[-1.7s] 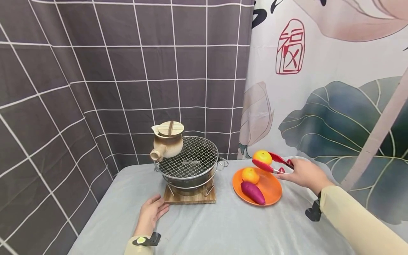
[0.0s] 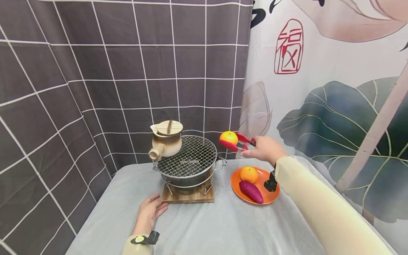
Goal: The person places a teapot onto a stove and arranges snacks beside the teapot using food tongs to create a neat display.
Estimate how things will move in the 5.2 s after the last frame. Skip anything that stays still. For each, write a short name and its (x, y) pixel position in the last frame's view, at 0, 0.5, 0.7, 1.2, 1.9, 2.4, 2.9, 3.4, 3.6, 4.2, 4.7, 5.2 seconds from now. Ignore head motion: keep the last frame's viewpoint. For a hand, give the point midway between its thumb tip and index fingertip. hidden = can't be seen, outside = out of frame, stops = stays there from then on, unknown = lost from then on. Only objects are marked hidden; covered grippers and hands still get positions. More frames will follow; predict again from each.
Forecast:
red food tongs: (240, 144) (231, 140) (227, 140) (217, 139) (208, 141) (204, 143) (203, 143) (203, 143) (204, 143) (211, 145) (228, 143) (246, 145)
orange tangerine: (229, 139) (220, 136) (216, 135) (206, 135) (198, 137) (194, 138) stops
right hand: (249, 151) (241, 148) (236, 147) (227, 146) (216, 149) (211, 151) (210, 150) (210, 151) (211, 150) (221, 152) (237, 150) (254, 154)

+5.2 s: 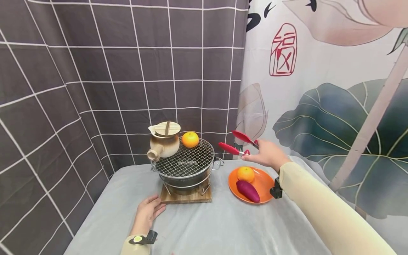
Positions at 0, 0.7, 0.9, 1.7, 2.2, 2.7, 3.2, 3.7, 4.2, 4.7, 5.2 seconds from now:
red food tongs: (242, 145) (257, 151) (259, 155) (261, 167) (260, 172) (259, 174) (259, 178) (260, 179) (260, 177) (260, 170) (256, 163)
orange tangerine: (245, 174) (245, 174) (245, 174) (245, 174) (245, 174) (245, 174) (246, 173) (247, 173) (247, 172) (247, 165) (243, 157)
right hand: (251, 154) (267, 161) (269, 163) (273, 175) (272, 179) (271, 181) (271, 184) (271, 185) (272, 183) (271, 176) (266, 171)

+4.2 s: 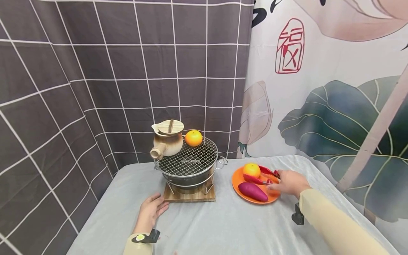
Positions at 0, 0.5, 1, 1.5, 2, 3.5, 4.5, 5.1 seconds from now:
red food tongs: (265, 177) (264, 170) (260, 163) (255, 157) (250, 152) (234, 144) (221, 148) (221, 148)
orange tangerine: (251, 171) (252, 164) (247, 157) (242, 151) (237, 146) (220, 138) (208, 144) (208, 144)
right hand: (276, 183) (276, 176) (271, 171) (266, 163) (261, 160) (246, 151) (232, 151) (231, 151)

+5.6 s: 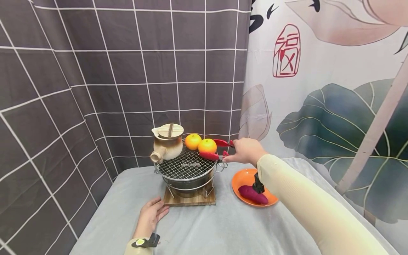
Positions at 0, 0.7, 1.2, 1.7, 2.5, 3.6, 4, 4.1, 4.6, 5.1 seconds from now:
red food tongs: (220, 151) (221, 151) (224, 150) (232, 152) (248, 157) (268, 183) (270, 189) (270, 190) (270, 195) (271, 197)
right hand: (231, 154) (232, 154) (236, 153) (243, 154) (259, 161) (281, 187) (283, 194) (284, 196) (284, 199) (283, 202)

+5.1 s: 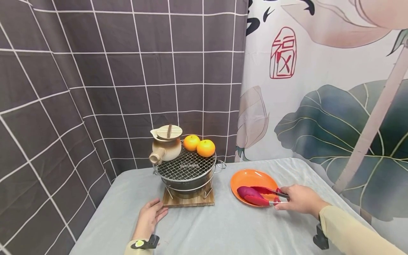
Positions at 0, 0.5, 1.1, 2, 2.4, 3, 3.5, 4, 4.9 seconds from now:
red food tongs: (269, 197) (269, 196) (269, 188) (267, 174) (262, 167) (252, 159) (242, 155) (231, 155) (211, 161)
purple sweet potato: (252, 195) (252, 194) (251, 186) (249, 171) (245, 164) (234, 158) (223, 154) (213, 155) (193, 163)
right hand: (281, 202) (282, 201) (282, 193) (279, 178) (274, 171) (264, 163) (254, 160) (243, 157) (223, 163)

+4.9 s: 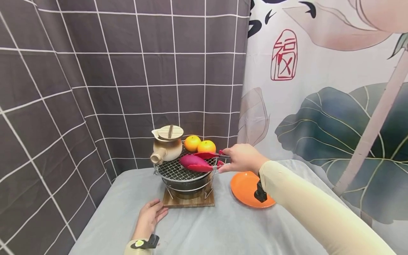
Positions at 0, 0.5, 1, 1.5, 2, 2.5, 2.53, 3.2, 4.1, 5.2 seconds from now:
red food tongs: (212, 161) (206, 161) (205, 159) (205, 160) (204, 159) (206, 158) (207, 158) (218, 149) (250, 148) (281, 160)
right hand: (223, 164) (219, 165) (217, 164) (217, 166) (216, 163) (218, 159) (218, 159) (229, 154) (260, 156) (293, 170)

